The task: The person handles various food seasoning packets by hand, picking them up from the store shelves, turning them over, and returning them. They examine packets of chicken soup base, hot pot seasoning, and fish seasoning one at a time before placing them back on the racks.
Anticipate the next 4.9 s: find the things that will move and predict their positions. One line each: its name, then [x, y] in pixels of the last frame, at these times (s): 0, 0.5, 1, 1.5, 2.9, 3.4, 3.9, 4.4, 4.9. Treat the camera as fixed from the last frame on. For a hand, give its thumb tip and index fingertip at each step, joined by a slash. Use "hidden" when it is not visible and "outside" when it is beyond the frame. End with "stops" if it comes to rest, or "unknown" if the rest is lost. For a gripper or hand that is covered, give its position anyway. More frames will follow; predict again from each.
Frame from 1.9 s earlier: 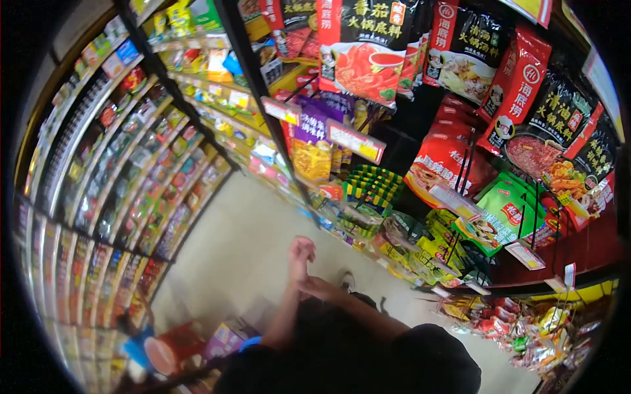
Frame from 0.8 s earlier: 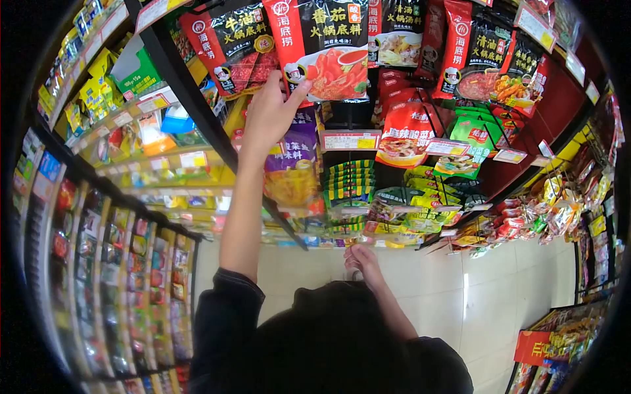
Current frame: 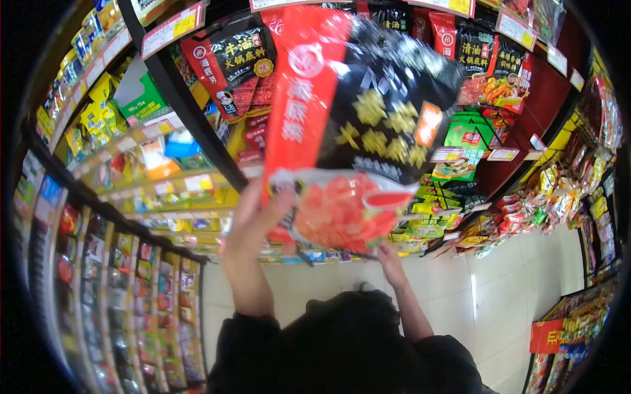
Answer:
red and black tomato hot pot base packet: [353, 133] [384, 236] [362, 201] [357, 187] [345, 153] [347, 124] stops
left hand: [276, 186]/[273, 165] [362, 265]/[361, 244] [354, 172]/[345, 160] [348, 160]/[339, 152] [371, 187]/[365, 164] [361, 157]/[358, 127] [369, 181]/[369, 170] [334, 209]/[334, 209] [308, 300]/[307, 303]
right hand: [372, 246]/[366, 248] [399, 226]/[399, 218] [370, 185]/[368, 177] [366, 172]/[365, 165] [364, 148]/[366, 141] [399, 193]/[397, 185] [393, 231]/[388, 230] [381, 237]/[377, 232] [480, 77]/[492, 69]

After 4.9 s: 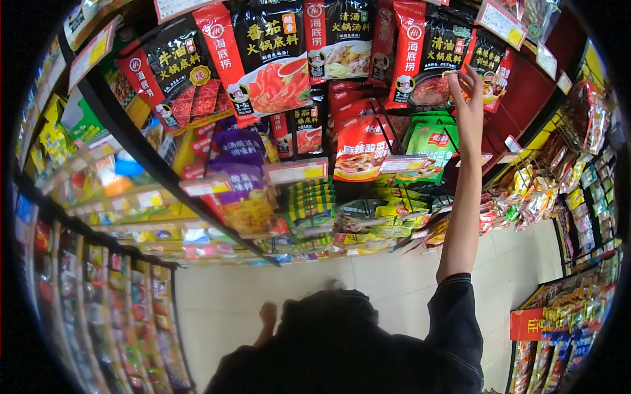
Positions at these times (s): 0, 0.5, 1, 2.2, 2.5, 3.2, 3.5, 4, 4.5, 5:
red and black clear-oil spicy hot pot base packet: [430, 57] [436, 74] [484, 167] [318, 195] [319, 188] [319, 189] [315, 191] [304, 168] [299, 147] [301, 124]
left hand: [275, 305]/[274, 309] [275, 318]/[275, 318] [299, 284]/[300, 283] [294, 173]/[292, 162] [288, 167]/[288, 158] [294, 163]/[292, 153] [286, 167]/[284, 158] [299, 190]/[296, 175] [313, 185]/[308, 155] [315, 167]/[302, 140]
right hand: [452, 76]/[467, 67] [464, 74]/[454, 74] [507, 163]/[498, 160] [336, 196]/[330, 185] [333, 192]/[329, 179] [335, 192]/[333, 178] [330, 195]/[327, 184] [330, 168]/[331, 162] [319, 164]/[325, 148] [327, 192]/[323, 182]

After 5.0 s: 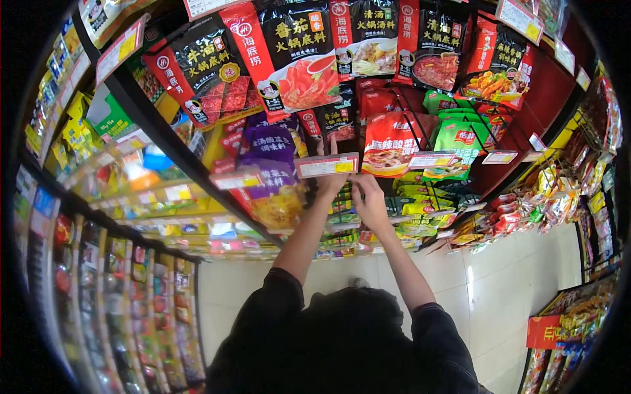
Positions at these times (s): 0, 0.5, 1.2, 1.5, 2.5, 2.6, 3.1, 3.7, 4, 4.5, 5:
red and black tomato hot pot base packet: [288, 57] [288, 57] [288, 57] [288, 57] [297, 76] [332, 86] [357, 235] [346, 197] [339, 188] [342, 186] [331, 135]
left hand: [343, 163]/[331, 136] [296, 231]/[296, 229] [285, 240]/[276, 231] [305, 269]/[305, 267] [297, 300]/[300, 300] [301, 292]/[303, 291] [318, 253]/[322, 248] [328, 172]/[322, 165] [323, 167]/[313, 161] [321, 161]/[309, 155] [351, 221]/[344, 202]
right hand: [355, 187]/[352, 178] [370, 238]/[365, 233] [379, 225]/[373, 220] [430, 86]/[427, 76] [344, 48]/[346, 51] [374, 51]/[362, 45] [405, 219]/[399, 202] [373, 194]/[372, 184] [368, 192]/[368, 179] [367, 186]/[368, 173] [353, 140]/[357, 139]

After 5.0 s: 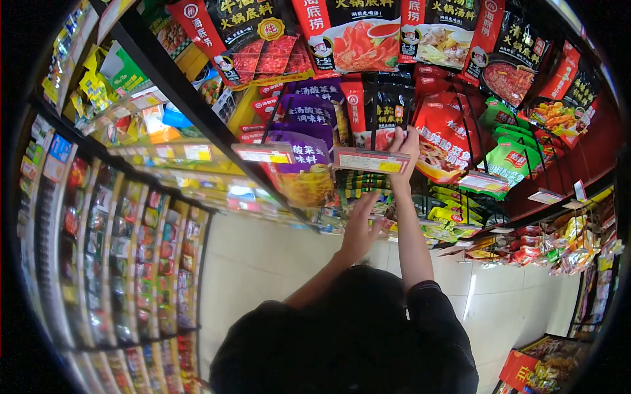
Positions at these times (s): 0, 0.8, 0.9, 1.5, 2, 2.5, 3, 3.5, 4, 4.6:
red and black beef tallow hot pot base packet: [246, 34] [246, 34] [246, 34] [240, 40] [239, 191] [371, 225] [376, 192] [375, 180] [376, 115] [377, 113]
left hand: [378, 216]/[377, 195] [322, 254]/[324, 251] [320, 258]/[321, 256] [299, 261]/[300, 258] [281, 229]/[286, 226] [360, 193]/[359, 183] [364, 161]/[354, 150] [360, 153]/[358, 135] [378, 170]/[382, 141] [373, 250]/[375, 249]
right hand: [400, 130]/[404, 128] [356, 62]/[361, 44] [279, 32]/[302, 5] outside [251, 153]/[278, 140] [401, 217]/[398, 211] [406, 185]/[403, 184] [401, 168]/[399, 163] [398, 123]/[399, 128] [493, 237]/[491, 231]

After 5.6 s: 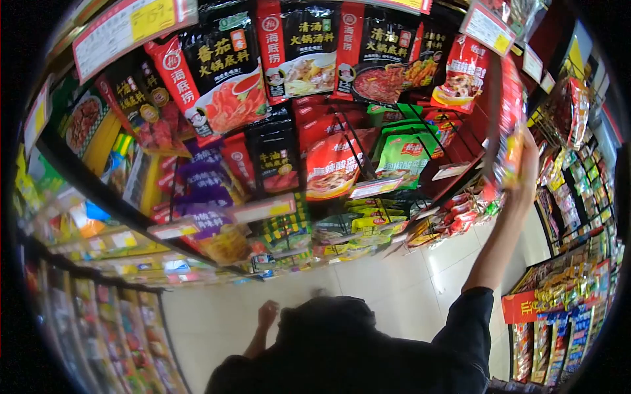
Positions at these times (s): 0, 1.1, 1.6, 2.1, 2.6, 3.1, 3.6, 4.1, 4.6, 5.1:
red and black spicy stir-fry pot seasoning packet: [506, 123] [286, 225] [287, 221] [266, 162] stops
red spicy pickled fish seasoning packet: [461, 74] [461, 74] [461, 74] [461, 74] [461, 74] [461, 74] [489, 94] [535, 172] [360, 251] [363, 207]
left hand: [274, 305]/[278, 305] [261, 209]/[250, 201] [257, 201]/[248, 193] [300, 216]/[279, 192] [299, 255]/[296, 238] [310, 278]/[313, 267] [312, 276]/[315, 268] [331, 271]/[334, 266] [347, 227]/[340, 218] [363, 178]/[358, 169]
right hand: [518, 126]/[506, 122] [303, 214]/[301, 201] [302, 214]/[303, 207] [287, 169]/[291, 163] [458, 214]/[451, 208] [470, 83]/[489, 78] [509, 85]/[499, 94] [542, 173]/[536, 162] [379, 245]/[377, 254] [382, 201]/[375, 210]

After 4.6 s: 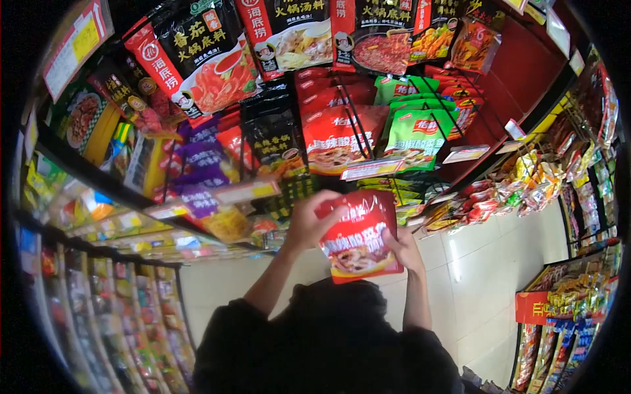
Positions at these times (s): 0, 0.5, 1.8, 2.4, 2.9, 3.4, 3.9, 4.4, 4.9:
red spicy pickled fish seasoning packet: [360, 236] [364, 189] [345, 141] stops
red, white and blue Sanwu seasoning packet: [465, 103] [465, 103] [464, 121] [485, 190] [358, 238] [280, 205] [280, 206] [282, 188] [270, 149]
left hand: [345, 211]/[339, 200] [360, 157]/[356, 147] [339, 221]/[340, 206] [337, 240]/[342, 228] [318, 228]/[319, 217] [246, 190]/[236, 181] [248, 188]/[238, 177] [265, 204]/[250, 185] [256, 241]/[250, 229]
right hand: [383, 231]/[381, 240] [388, 183]/[381, 193] [467, 144]/[459, 139] [490, 215]/[483, 208] [381, 256]/[376, 253] [298, 222]/[291, 220] [298, 224]/[290, 222] [296, 194]/[289, 194] [280, 183]/[275, 178]

